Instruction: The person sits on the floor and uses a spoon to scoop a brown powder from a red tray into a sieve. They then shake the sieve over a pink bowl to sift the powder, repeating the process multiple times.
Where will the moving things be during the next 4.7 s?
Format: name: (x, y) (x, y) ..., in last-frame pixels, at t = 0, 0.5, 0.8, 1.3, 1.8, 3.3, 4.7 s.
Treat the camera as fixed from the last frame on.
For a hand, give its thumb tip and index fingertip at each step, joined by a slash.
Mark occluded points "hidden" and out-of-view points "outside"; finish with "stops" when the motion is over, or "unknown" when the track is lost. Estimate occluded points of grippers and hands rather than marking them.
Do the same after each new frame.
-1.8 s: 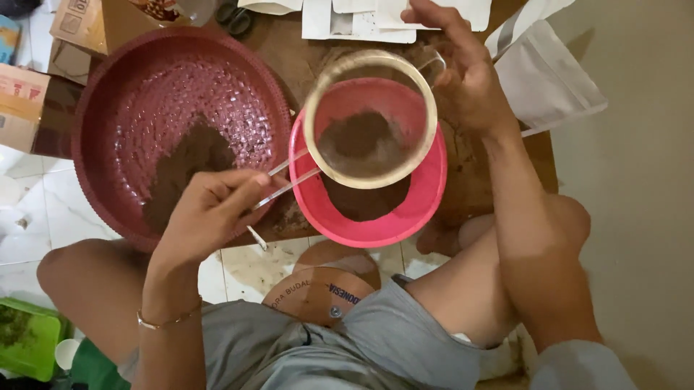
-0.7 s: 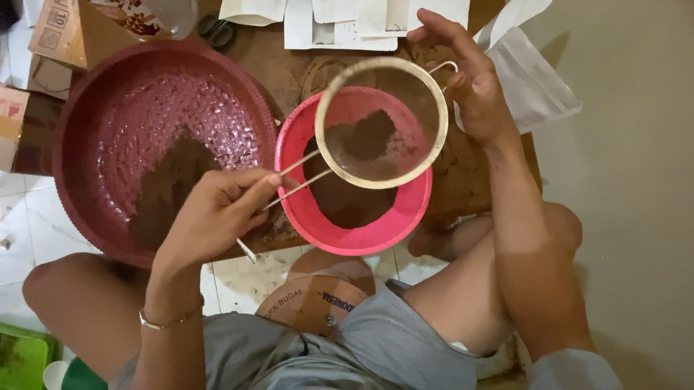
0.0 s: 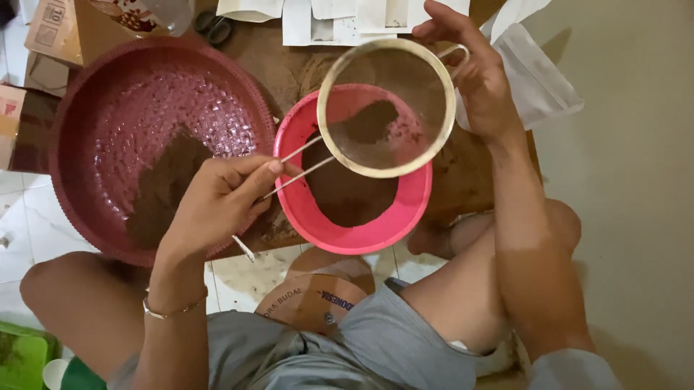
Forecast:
metal mesh sieve: (386, 108) (374, 99) (387, 118) (371, 129) (354, 134) (318, 158) (284, 132)
left hand: (275, 170)/(295, 183) (272, 162)/(290, 170) (279, 174)/(297, 183) (263, 182)/(278, 199) (252, 187)/(266, 201) (212, 212)/(235, 219) (193, 206)/(223, 200)
right hand: (475, 77)/(428, 12) (468, 73)/(428, 15) (471, 72)/(425, 16) (441, 78)/(419, 24) (417, 104)/(403, 35) (378, 146)/(358, 70) (375, 138)/(351, 73)

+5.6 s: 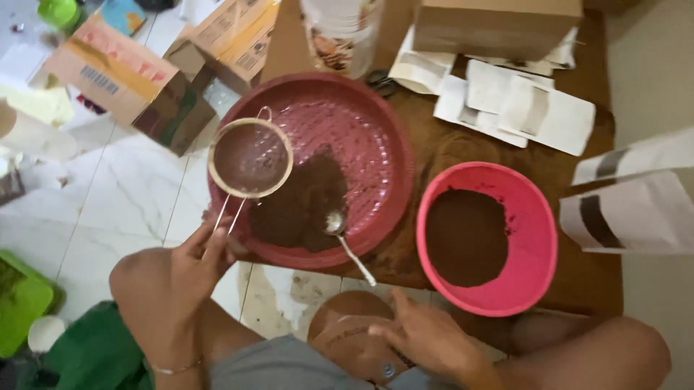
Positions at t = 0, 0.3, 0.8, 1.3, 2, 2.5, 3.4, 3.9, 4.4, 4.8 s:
metal mesh sieve: (250, 158) (235, 150) (232, 149) (242, 154) (265, 164) (233, 144) (220, 130) stops
metal spoon: (347, 248) (343, 247) (351, 214) (336, 209) (314, 172) (328, 210) (284, 193) (263, 204) (268, 201) (272, 199)
left hand: (220, 233)/(228, 220) (213, 222)/(222, 213) (212, 219)/(220, 209) (220, 222)/(228, 211) (232, 228)/(241, 215) (205, 217)/(220, 204) (183, 212)/(210, 200) (177, 214)/(211, 199) (170, 216)/(209, 199) (148, 217)/(209, 198)
right hand: (377, 329)/(398, 306) (368, 281)/(369, 291) (364, 242)/(365, 265) (353, 232)/(343, 248) (335, 211)/(326, 207) (349, 239)/(339, 220) (314, 218)/(299, 201) (289, 217)/(274, 209) (287, 165)/(287, 163) (302, 203)/(296, 206)

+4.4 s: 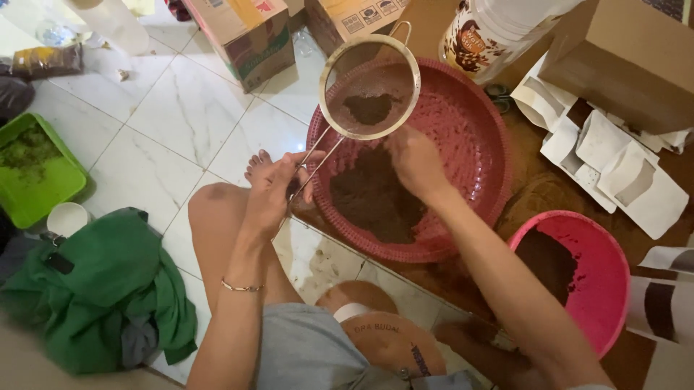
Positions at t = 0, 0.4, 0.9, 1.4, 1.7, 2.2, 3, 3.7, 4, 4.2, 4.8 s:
metal spoon: (362, 171) (370, 171) (359, 181) (369, 170) (376, 163) (377, 179) (387, 165) (396, 153) (387, 156) (381, 158) (363, 163)
left hand: (284, 155)/(319, 151) (267, 150)/(317, 149) (275, 148)/(320, 151) (282, 148)/(327, 152) (283, 148)/(326, 154) (292, 152)/(330, 157) (285, 149)/(326, 155) (285, 148)/(329, 154) (281, 146)/(326, 152) (283, 146)/(326, 152) (292, 150)/(327, 156)
right hand: (390, 142)/(387, 138) (404, 187)/(393, 187) (392, 203)/(374, 190) (395, 160)/(390, 152) (411, 192)/(401, 187) (413, 200)/(395, 190) (435, 156)/(419, 146) (418, 165)/(402, 162) (423, 141)/(412, 128) (412, 160)/(398, 153) (414, 182)/(386, 171)

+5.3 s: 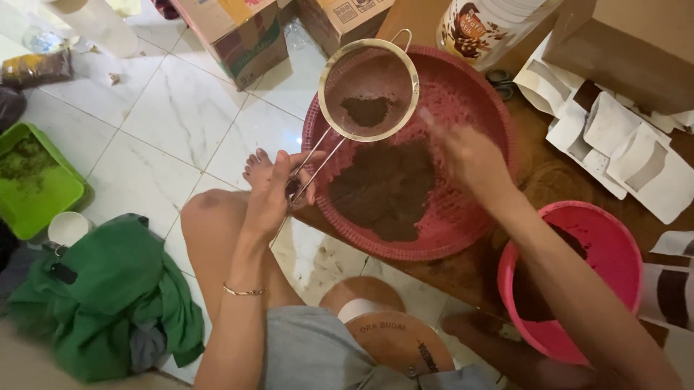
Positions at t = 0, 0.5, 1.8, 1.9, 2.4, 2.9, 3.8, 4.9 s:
metal mesh sieve: (369, 91) (371, 92) (375, 86) (376, 85) (374, 92) (375, 94) (379, 96) (382, 99)
metal spoon: (429, 120) (440, 116) (391, 159) (394, 160) (408, 162) (401, 166) (431, 147) (484, 131)
left hand: (274, 151)/(320, 155) (279, 149)/(320, 153) (278, 143)/(324, 148) (276, 143)/(323, 147) (277, 147)/(322, 151) (289, 149)/(329, 154) stops
right hand: (441, 148)/(427, 127) (450, 146)/(437, 121) (434, 183)/(411, 166) (447, 159)/(431, 138) (442, 192)/(421, 168) (428, 203)/(415, 180) (439, 170)/(430, 141) (503, 166)/(493, 141)

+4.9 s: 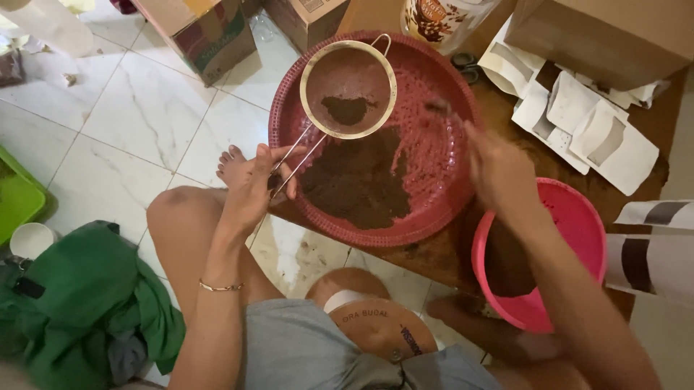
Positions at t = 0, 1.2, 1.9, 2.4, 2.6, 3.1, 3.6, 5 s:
metal spoon: (453, 117) (452, 122) (451, 180) (446, 198) (428, 214) (430, 198) (420, 216) (410, 191)
right hand: (473, 151)/(462, 126) (469, 152)/(460, 128) (466, 218)/(461, 193) (460, 244)/(453, 215) (452, 254)/(444, 230) (456, 242)/(448, 215) (447, 247)/(436, 226) (436, 236)/(425, 211)

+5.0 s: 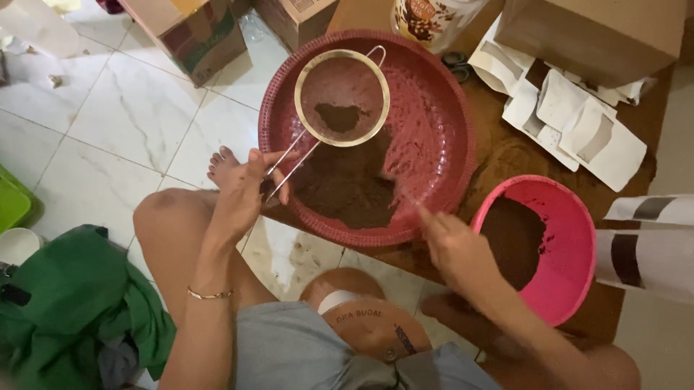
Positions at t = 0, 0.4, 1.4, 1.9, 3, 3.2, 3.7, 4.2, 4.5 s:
metal mesh sieve: (342, 99) (344, 99) (369, 142) (472, 180) (562, 216) (552, 230) (563, 228) (567, 229) (582, 213)
metal spoon: (403, 191) (416, 179) (412, 221) stops
left hand: (250, 145)/(296, 154) (251, 147)/(297, 157) (300, 201)/(311, 184) (382, 244)/(382, 217) (486, 218)/(489, 199) (478, 221)/(479, 210) (487, 207)/(495, 192) (483, 214)/(494, 198) (494, 205)/(508, 181)
right hand: (430, 236)/(418, 211) (435, 215)/(428, 199) (401, 265)/(426, 224) (585, 241)/(579, 194) (649, 246)/(641, 187) (626, 248)/(621, 187) (617, 253)/(644, 197) (637, 259)/(631, 193) (660, 270)/(637, 198)

